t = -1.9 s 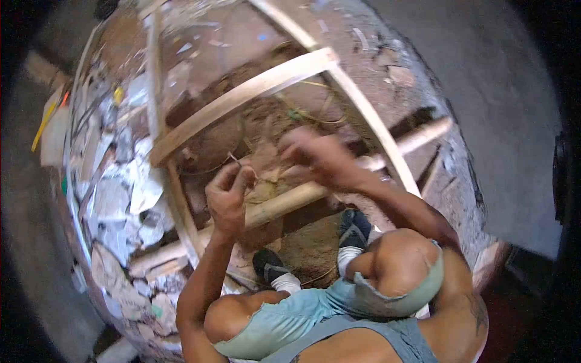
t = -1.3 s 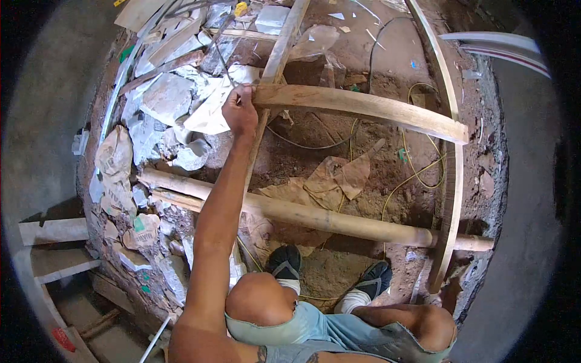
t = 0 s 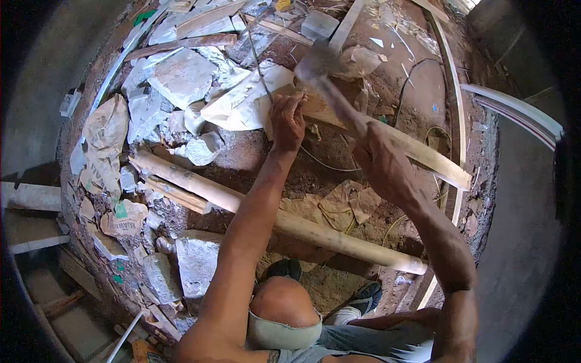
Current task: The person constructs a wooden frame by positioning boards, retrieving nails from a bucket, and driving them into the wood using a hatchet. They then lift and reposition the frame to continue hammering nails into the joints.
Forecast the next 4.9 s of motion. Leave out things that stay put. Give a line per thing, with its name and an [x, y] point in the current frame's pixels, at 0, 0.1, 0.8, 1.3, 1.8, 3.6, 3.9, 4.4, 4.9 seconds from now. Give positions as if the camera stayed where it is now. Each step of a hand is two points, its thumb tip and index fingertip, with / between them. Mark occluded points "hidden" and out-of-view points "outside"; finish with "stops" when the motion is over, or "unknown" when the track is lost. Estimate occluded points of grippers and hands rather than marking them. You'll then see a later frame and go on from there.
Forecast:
hatchet with wooden handle: [338, 100] [330, 111] [335, 109] [345, 99] [353, 92] [333, 123] [379, 24] [275, 55] [315, 59]
short wooden cross board: [386, 136] [386, 136] [386, 136] [386, 136] [386, 136] [388, 138] [379, 133] [374, 133] [370, 120]
left hand: [301, 99]/[301, 94] [301, 99]/[301, 94] [300, 101]/[303, 93] [301, 100]/[301, 91] [290, 94]/[292, 91] [362, 120]/[360, 110] [364, 121]/[361, 114] [363, 142]/[364, 129] [306, 96]/[303, 89]
right hand: [357, 145]/[370, 141] [358, 149]/[368, 143] [360, 145]/[367, 138] [364, 139]/[372, 131] [362, 137]/[376, 134] [353, 146]/[357, 132] [364, 86]/[373, 76] [291, 79]/[292, 58] [317, 93]/[335, 87]

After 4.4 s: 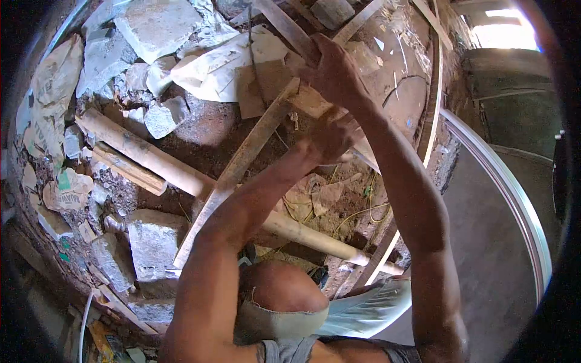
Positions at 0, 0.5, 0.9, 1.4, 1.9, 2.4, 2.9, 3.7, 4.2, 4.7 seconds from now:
hatchet with wooden handle: [290, 32] [347, 63] [389, 106] [421, 107] [338, 127] [367, 123] [353, 145] [337, 126] [397, 99] [486, 100]
short wooden cross board: [360, 143] [382, 152] stops
left hand: [343, 145]/[348, 132] [307, 88]/[306, 79] [305, 94]/[306, 86] [301, 94]/[306, 85] [302, 92]/[303, 84] [310, 99]/[302, 78] [299, 116]/[275, 110] [310, 112]/[283, 105] [282, 124]/[284, 99] [290, 124]/[296, 98]
right hand: [299, 65]/[309, 42] [338, 104]/[354, 100] [363, 159]/[377, 152] [368, 149]/[381, 135] [347, 159]/[354, 160] [361, 168]/[367, 160] [351, 183]/[361, 178] [345, 162]/[356, 152] [377, 150]/[380, 154] [396, 135]/[400, 142]

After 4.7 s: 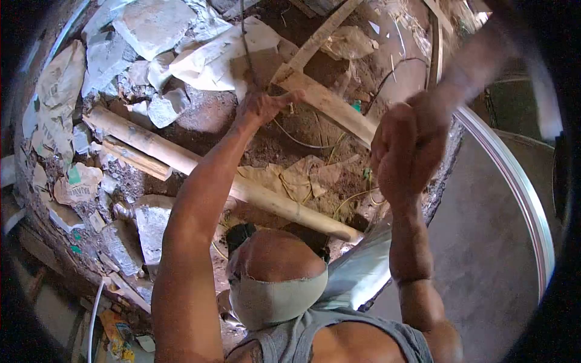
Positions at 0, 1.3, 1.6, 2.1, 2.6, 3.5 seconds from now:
hatchet with wooden handle: [468, 73] [321, 102] [322, 115] [321, 103] [342, 89] [462, 74]
left hand: [284, 108]/[289, 83] [271, 101]/[270, 75] [294, 100]/[280, 74] [298, 93]/[280, 71] [296, 93]/[277, 77] [293, 93]/[279, 77]
right hand: [374, 111]/[380, 118] [324, 136]/[337, 133] [329, 146]/[339, 140] [331, 140]/[344, 134] [353, 125]/[357, 115] [367, 110]/[372, 106]

